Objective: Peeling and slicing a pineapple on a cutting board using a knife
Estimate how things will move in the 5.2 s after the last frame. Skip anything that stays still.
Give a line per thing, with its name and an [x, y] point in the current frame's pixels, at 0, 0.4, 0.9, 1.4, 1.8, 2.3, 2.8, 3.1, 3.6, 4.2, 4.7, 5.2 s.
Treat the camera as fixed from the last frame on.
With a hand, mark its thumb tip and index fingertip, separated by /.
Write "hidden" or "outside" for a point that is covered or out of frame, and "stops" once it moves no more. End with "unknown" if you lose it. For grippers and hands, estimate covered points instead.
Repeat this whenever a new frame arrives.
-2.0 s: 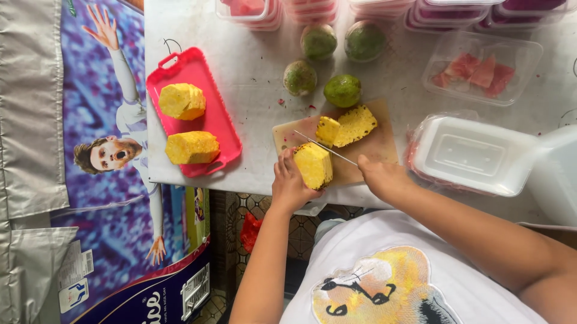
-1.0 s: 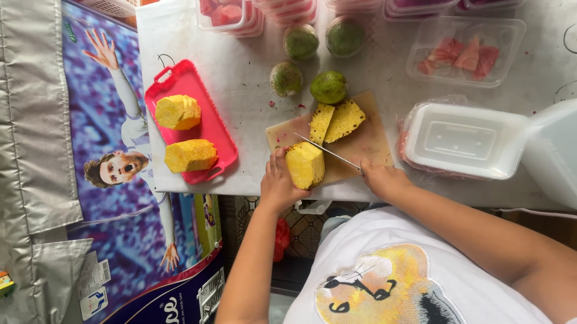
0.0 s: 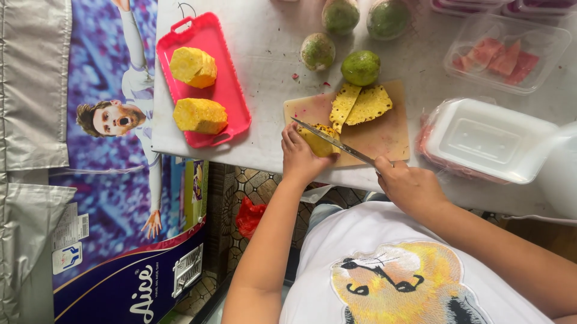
kitchen knife with black handle: [341, 145] [320, 134] [322, 132] [336, 139] [334, 136] [342, 139] [342, 141] [346, 143] [346, 146] [347, 143] [342, 154] [319, 140]
left hand: [338, 160]/[297, 126] [333, 160]/[300, 129] [333, 158]/[300, 126] [337, 156]/[302, 126] [337, 158]/[302, 128] [336, 157]/[301, 127] [335, 159]/[302, 128] [333, 160]/[302, 129] [335, 160]/[301, 128] [330, 174]/[297, 122] [327, 172]/[291, 136] [324, 171]/[294, 136]
right hand: [383, 175]/[387, 168] [356, 156]/[356, 154] [358, 154]/[356, 152] [367, 159]/[366, 158] [365, 154]/[363, 153] [377, 163]/[377, 161] [373, 165]/[374, 162] [375, 169]/[378, 165] [372, 171]/[378, 166] [371, 168]/[381, 168] [372, 178]/[381, 172] [347, 165]/[353, 161]

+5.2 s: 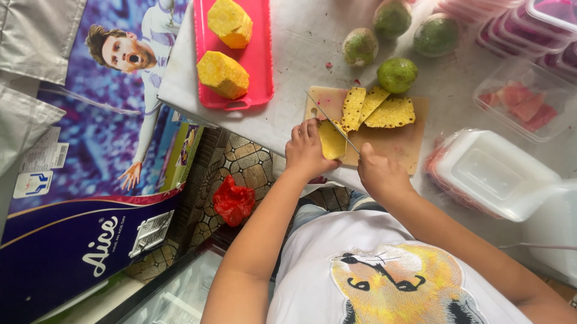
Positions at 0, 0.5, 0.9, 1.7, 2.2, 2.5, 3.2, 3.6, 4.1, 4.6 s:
kitchen knife with black handle: [341, 131] [341, 147] [331, 142] [328, 137] [337, 147] [332, 144] [336, 149] [339, 151] stops
partly peeled pineapple: [331, 140] [330, 140] [330, 141] [330, 141] [330, 142] [330, 143] [330, 142] [329, 142] [328, 144] [310, 150]
left hand: [336, 164]/[315, 122] [336, 165]/[314, 123] [336, 166]/[316, 123] [336, 167]/[314, 123] [336, 167]/[314, 123] [335, 167]/[314, 123] [337, 168]/[315, 123] [334, 168]/[311, 123] [332, 169]/[312, 124] [324, 168]/[285, 137]
right hand: [362, 163]/[368, 161] [369, 170]/[370, 168] [367, 172]/[366, 170] [361, 164]/[363, 162] [370, 174]/[372, 172] [362, 167]/[366, 167] [361, 178]/[369, 177] [368, 179]/[376, 177] stops

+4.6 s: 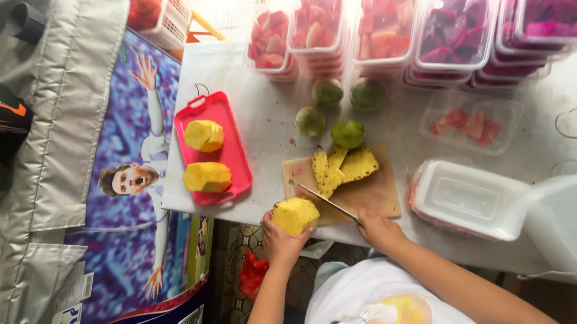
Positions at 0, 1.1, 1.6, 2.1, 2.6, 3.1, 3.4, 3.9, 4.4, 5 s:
kitchen knife with black handle: [334, 205] [413, 215] [381, 188] [377, 162] stops
partly peeled pineapple: [295, 217] [287, 206] stops
bunch of pineapple peel slices: [343, 168] [348, 165] [345, 169] [348, 167] [355, 176] [354, 175] [356, 188] [345, 277] [335, 277] [340, 224]
left hand: [311, 231]/[269, 212] [346, 188]/[316, 147] [345, 189]/[318, 158] [353, 185]/[327, 148] [356, 177]/[327, 162] [343, 160]/[335, 166] [329, 193]/[305, 172] [241, 293]/[220, 289] outside outside
right hand: [358, 226]/[364, 221] [434, 254]/[439, 244] [387, 206]/[391, 197] [356, 172]/[367, 173] [366, 183]/[372, 183] [346, 184]/[358, 172] [358, 198]/[361, 187] [357, 285]/[354, 265] [339, 279]/[337, 276] [346, 221]/[349, 223]

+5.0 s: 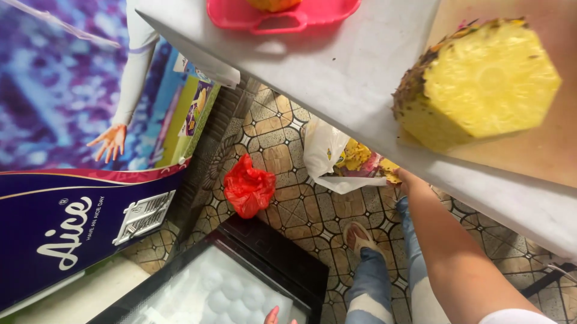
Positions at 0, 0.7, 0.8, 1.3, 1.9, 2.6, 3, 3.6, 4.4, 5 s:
kitchen knife with black handle: [553, 100] [553, 100] [553, 100] [564, 124] [527, 147] [493, 134] [485, 134] [470, 127] [474, 127] [459, 120]
partly peeled pineapple: [478, 86] [478, 86] [478, 86] [496, 98] [538, 96] outside [563, 103] [560, 107] [553, 105] [548, 106]
bunch of pineapple peel slices: [389, 170] [363, 156] [363, 156] hidden hidden hidden hidden hidden hidden hidden
left hand: [290, 311]/[271, 300] [315, 308]/[295, 290] [317, 302]/[298, 283] outside/[450, 51] [558, 164]/outside outside outside outside outside outside
right hand: [392, 169]/[393, 173] [396, 213]/[397, 208] [395, 218]/[397, 204] outside outside outside outside outside outside outside

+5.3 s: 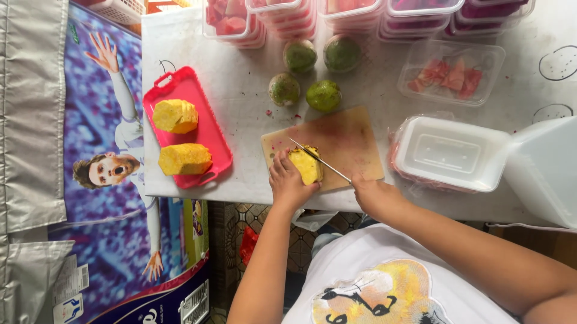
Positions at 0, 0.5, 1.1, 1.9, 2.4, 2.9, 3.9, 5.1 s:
kitchen knife with black handle: [328, 166] [320, 160] [330, 169] [333, 175] [334, 169] [339, 170] [342, 175] [321, 171]
partly peeled pineapple: [305, 166] [305, 166] [305, 167] [300, 166] [297, 171] [304, 176] [298, 178] [305, 173]
long pineapple peel strip: hidden [312, 150] [313, 151] [343, 131] stops
left hand: [319, 187]/[287, 151] [319, 187]/[286, 150] [320, 189]/[286, 152] [311, 189]/[282, 151] [307, 193]/[281, 155] [305, 200]/[293, 156] [304, 201]/[285, 165] [321, 193]/[286, 158]
right hand: [359, 194]/[360, 187] [346, 185]/[348, 179] [357, 192]/[359, 186] [355, 198]/[362, 193] [367, 192]/[370, 189] [369, 193]/[374, 191] [369, 199]/[376, 197] [357, 197]/[363, 193]

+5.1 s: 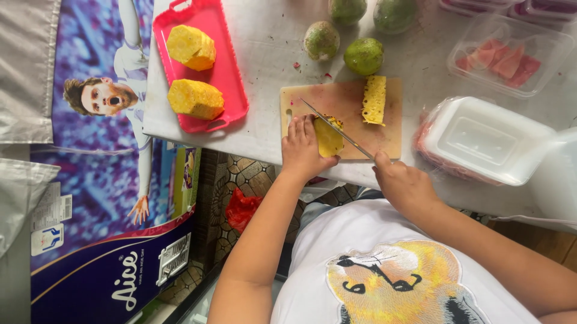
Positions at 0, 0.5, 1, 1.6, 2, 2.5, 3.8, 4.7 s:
kitchen knife with black handle: [345, 137] [342, 135] [336, 132] [333, 129] [336, 128] [343, 136] [343, 134] [361, 123]
partly peeled pineapple: [327, 137] [326, 137] [326, 137] [326, 136] [326, 137] [326, 137] [289, 156] [320, 138]
pineapple peel strip: hidden hidden hidden [336, 121] [339, 118] [346, 111] [348, 102] [348, 102]
left hand: [339, 161]/[310, 117] [336, 162]/[308, 117] [335, 162]/[309, 117] [334, 161]/[310, 115] [334, 162]/[311, 116] [333, 163]/[310, 116] [328, 242]/[308, 220] [343, 150]/[298, 129]
right hand: [377, 170]/[386, 167] [381, 167]/[379, 168] [366, 160]/[367, 159] [369, 158]/[366, 157] [361, 155]/[363, 152] [370, 164]/[373, 159] [363, 160]/[373, 156] [381, 155]/[388, 150]

